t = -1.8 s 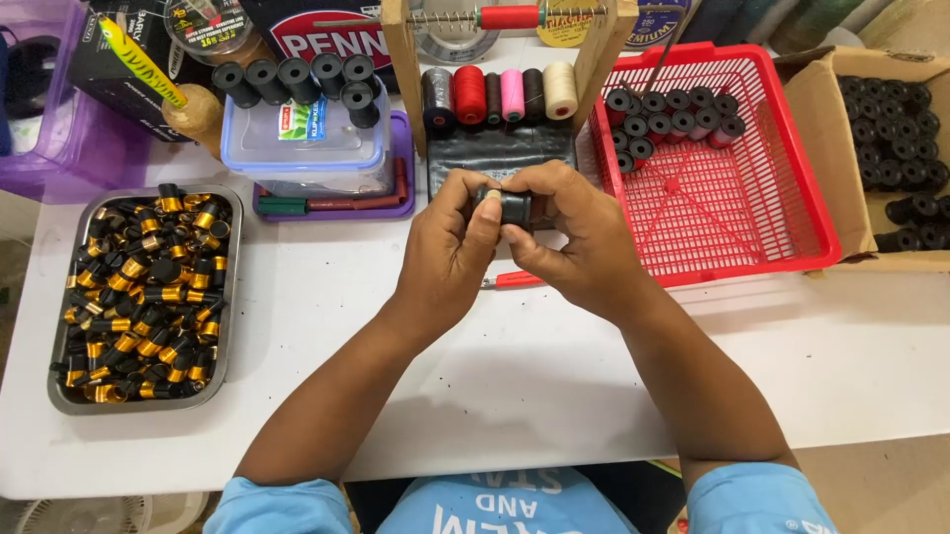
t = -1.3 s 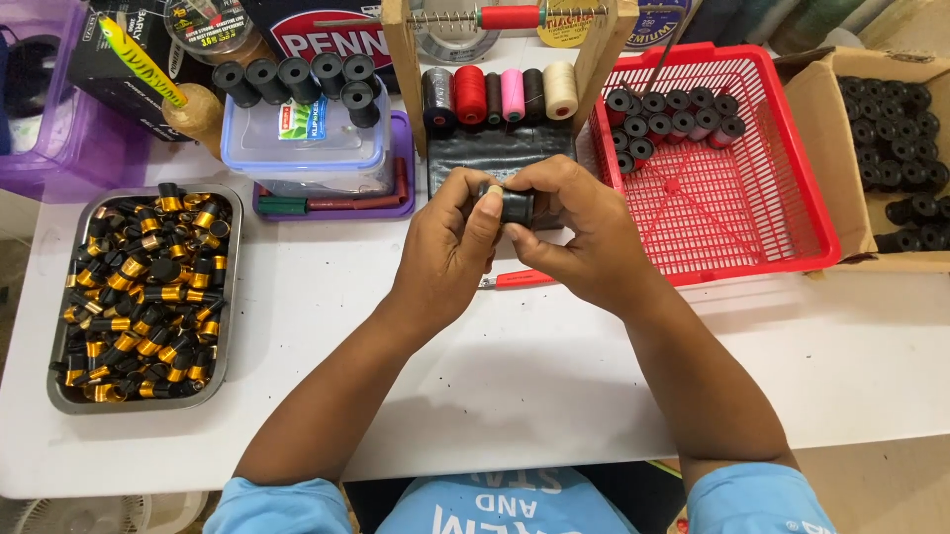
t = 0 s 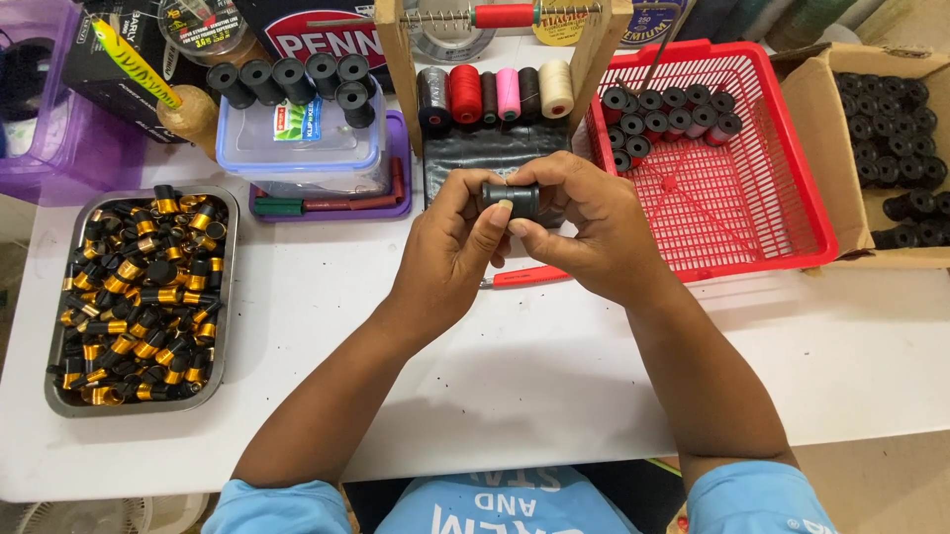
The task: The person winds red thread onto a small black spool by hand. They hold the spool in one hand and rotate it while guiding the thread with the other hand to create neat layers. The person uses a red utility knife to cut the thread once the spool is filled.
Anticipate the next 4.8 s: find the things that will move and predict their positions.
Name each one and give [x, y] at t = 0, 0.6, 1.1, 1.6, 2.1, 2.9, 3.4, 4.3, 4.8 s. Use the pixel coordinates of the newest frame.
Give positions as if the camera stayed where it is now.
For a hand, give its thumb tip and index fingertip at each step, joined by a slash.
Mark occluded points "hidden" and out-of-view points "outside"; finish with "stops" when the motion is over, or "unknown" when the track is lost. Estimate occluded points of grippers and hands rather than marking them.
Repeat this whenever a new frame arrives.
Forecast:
small black spool: [511, 199] [514, 196] [516, 197] [553, 174] [664, 131] [580, 154] [549, 168] [543, 196] [533, 196]
left hand: [499, 208]/[511, 194] [505, 207]/[514, 189] [507, 208]/[516, 186] [464, 179]/[480, 163] [474, 262]/[465, 262] [519, 173]/[521, 182] [524, 168]/[524, 179] [523, 161]/[524, 173] [526, 159]/[530, 170]
right hand: [518, 228]/[514, 177] [522, 224]/[519, 174] [523, 227]/[516, 174] [552, 205]/[558, 150] [661, 155]/[706, 114] [593, 176]/[592, 139] [565, 181]/[553, 152] [566, 199]/[534, 176] [546, 218]/[543, 179]

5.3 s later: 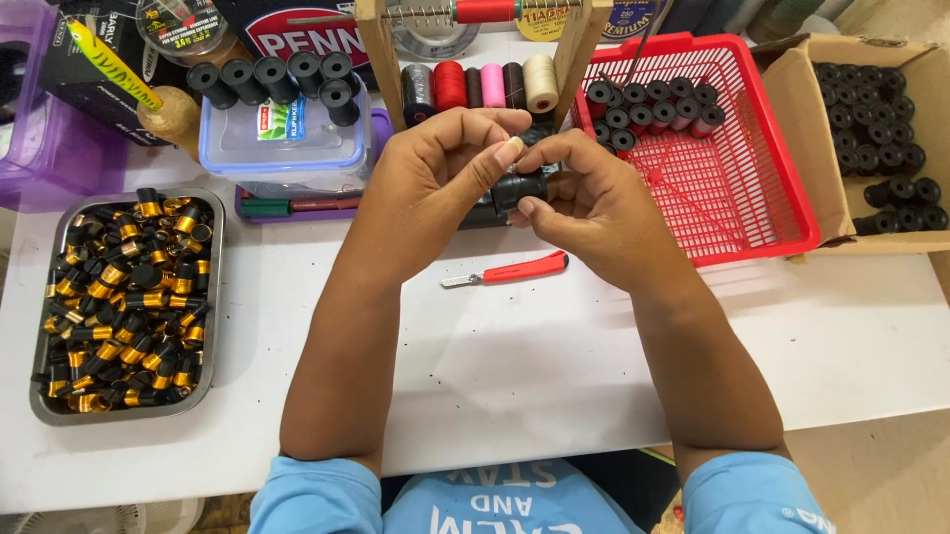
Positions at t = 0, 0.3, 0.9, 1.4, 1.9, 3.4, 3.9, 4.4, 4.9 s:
small black spool: [518, 190] [514, 196] [514, 213] [527, 231] [655, 136] [612, 129] [555, 157] [519, 201] [510, 226]
thin red thread strand: hidden hidden hidden hidden hidden [581, 205] [558, 206] [513, 172] [508, 170]
left hand: [513, 151]/[514, 164] [507, 144]/[506, 152] [500, 131]/[499, 139] [518, 142]/[528, 139] [575, 242]/[591, 213] [563, 247]/[560, 245] [545, 220]/[543, 224] [508, 171]/[503, 180] [506, 164]/[498, 181]
right hand: [521, 205]/[523, 174] [514, 217]/[517, 182] [518, 240]/[516, 192] [532, 257]/[533, 215] [670, 162]/[685, 117] [613, 153]/[628, 116] [556, 179]/[564, 145] [521, 223]/[514, 187] [518, 249]/[517, 202]

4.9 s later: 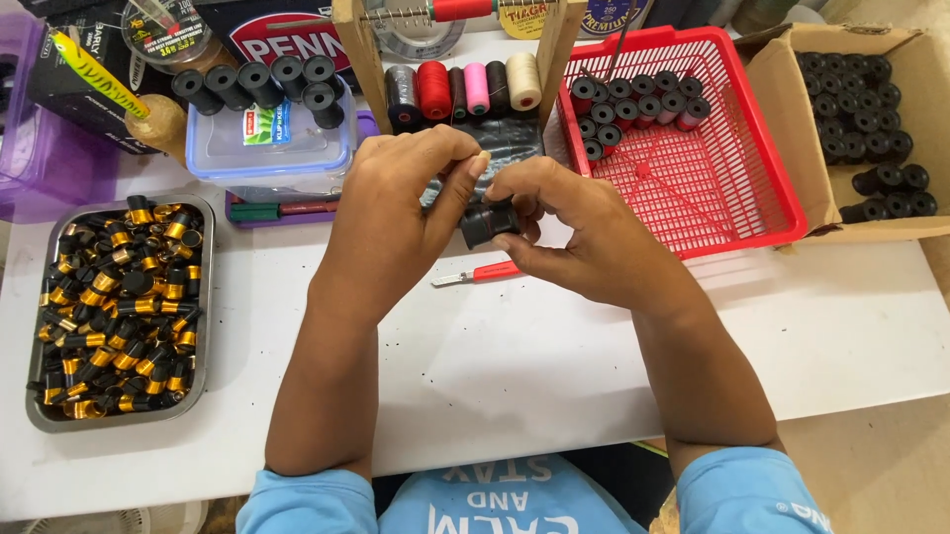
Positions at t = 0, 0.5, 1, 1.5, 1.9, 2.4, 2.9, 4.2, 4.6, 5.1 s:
small black spool: [490, 223] [516, 188] [570, 125] [513, 174] [486, 217] [507, 200] [552, 139] [514, 160] [523, 166] [512, 167]
thin red thread strand: [484, 166] [495, 154] [544, 180] [501, 180] [487, 180] [505, 165] [549, 189] [493, 142] [507, 142] [504, 141]
left hand: [481, 161]/[474, 178] [493, 156]/[487, 170] [528, 199]/[511, 213] [489, 187]/[485, 198] [476, 174]/[473, 185] [494, 161]/[496, 172] [535, 203]/[531, 209] [487, 143]/[483, 163] [503, 149]/[504, 170] [498, 149]/[500, 174]
right hand: [499, 245]/[495, 198] [523, 213]/[524, 174] [575, 133]/[576, 111] [516, 189]/[512, 160] [490, 234]/[479, 192] [512, 220]/[516, 183] [559, 149]/[556, 121] [511, 180]/[524, 145] [505, 152]/[528, 118] [501, 166]/[514, 130]

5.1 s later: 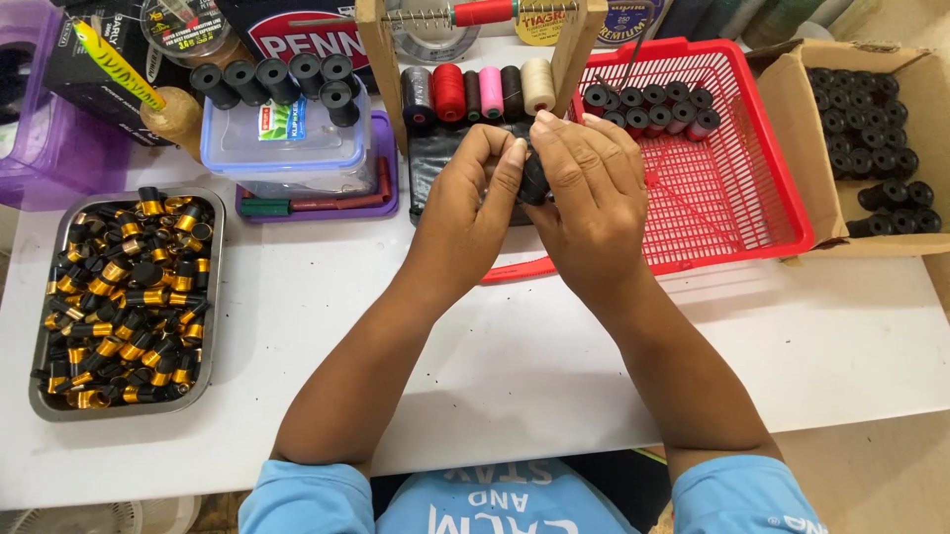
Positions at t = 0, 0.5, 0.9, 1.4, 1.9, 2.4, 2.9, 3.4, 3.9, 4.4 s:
small black spool: [531, 168] [530, 173] [527, 190] [512, 228] [512, 266] [519, 317] [545, 245] [524, 251] [493, 282] [487, 297]
thin red thread strand: [524, 142] [517, 143] [516, 173] [518, 205] [508, 215] [483, 281] [505, 284] [497, 287] [469, 280] [467, 278]
left hand: [518, 150]/[517, 175] [509, 150]/[509, 168] [505, 175]/[498, 187] [511, 204]/[496, 214] [507, 208]/[491, 210] [469, 270]/[482, 217] [485, 301]/[497, 279] [486, 296]/[491, 289] [463, 278]/[461, 279] [457, 270]/[455, 273]
right hand: [521, 167]/[534, 132] [511, 161]/[538, 111] [531, 210]/[527, 162] [521, 239]/[518, 220] [523, 281]/[517, 248] [531, 331]/[522, 295] [557, 251]/[556, 235] [535, 251]/[538, 239] [505, 290]/[501, 267] [500, 308]/[490, 287]

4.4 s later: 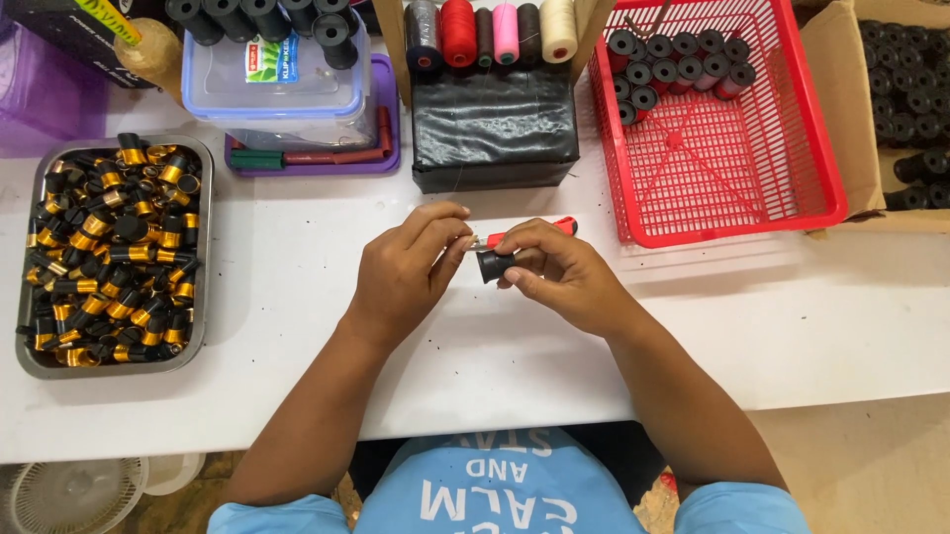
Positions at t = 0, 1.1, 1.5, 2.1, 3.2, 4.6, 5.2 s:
small black spool: [496, 264] [596, 222] [599, 198] [558, 213] [494, 289] [569, 207] [482, 284]
thin red thread strand: [475, 243] [519, 255] [526, 261] [514, 270] [468, 256] [518, 284] [450, 254]
left hand: [465, 235]/[463, 238] [492, 265]/[501, 235] [503, 283]/[514, 269] [503, 288]/[502, 289] [453, 230]/[453, 237] [503, 315]/[505, 311] [436, 228]/[434, 234]
right hand: [509, 276]/[499, 254] [628, 225]/[614, 203] [628, 195]/[616, 184] [572, 212]/[569, 197] [505, 307]/[499, 273] [581, 216]/[586, 195] [491, 300]/[489, 270]

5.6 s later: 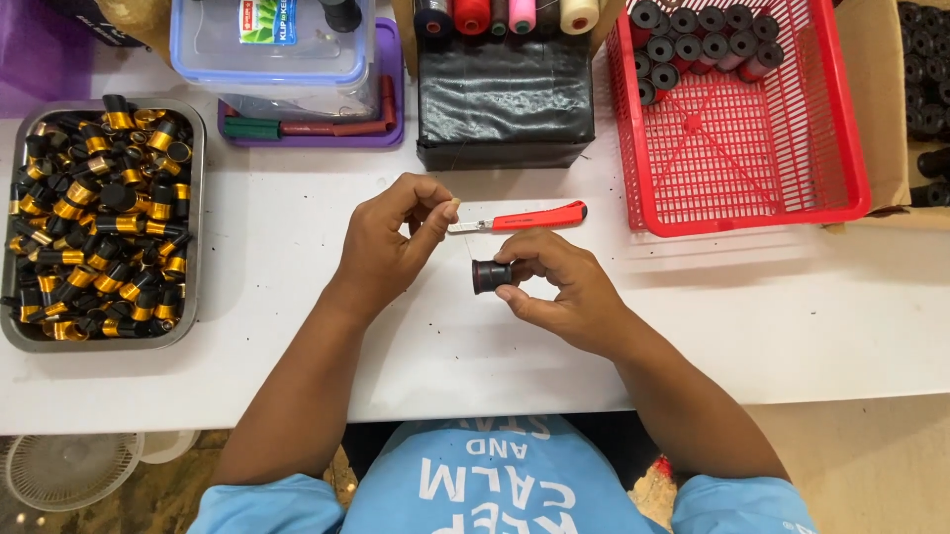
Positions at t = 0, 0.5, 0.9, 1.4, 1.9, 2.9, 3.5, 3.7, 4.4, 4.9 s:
small black spool: [493, 276] [528, 267] [598, 223] [604, 180] [506, 241] [498, 267] [559, 251] [600, 225] [585, 189] [512, 233]
thin red thread strand: [465, 234] [486, 233] [520, 248] [534, 265] [472, 245] [472, 232] [493, 234] [511, 244] [525, 264] [485, 254]
left hand: [451, 203]/[449, 207] [471, 226]/[471, 227] [499, 255]/[504, 214] [511, 295]/[520, 292] [462, 246]/[457, 248] [458, 209]/[458, 207] [479, 229]/[480, 215] [490, 250]/[494, 199] [503, 294]/[514, 285] [471, 265]/[474, 262]
right hand: [502, 293]/[499, 259] [540, 283]/[538, 249] [614, 238]/[619, 205] [619, 192]/[627, 170] [512, 258]/[514, 226] [508, 283]/[507, 254] [575, 265]/[581, 232] [612, 245]/[620, 211] [599, 198]/[603, 176] [519, 245]/[523, 219]

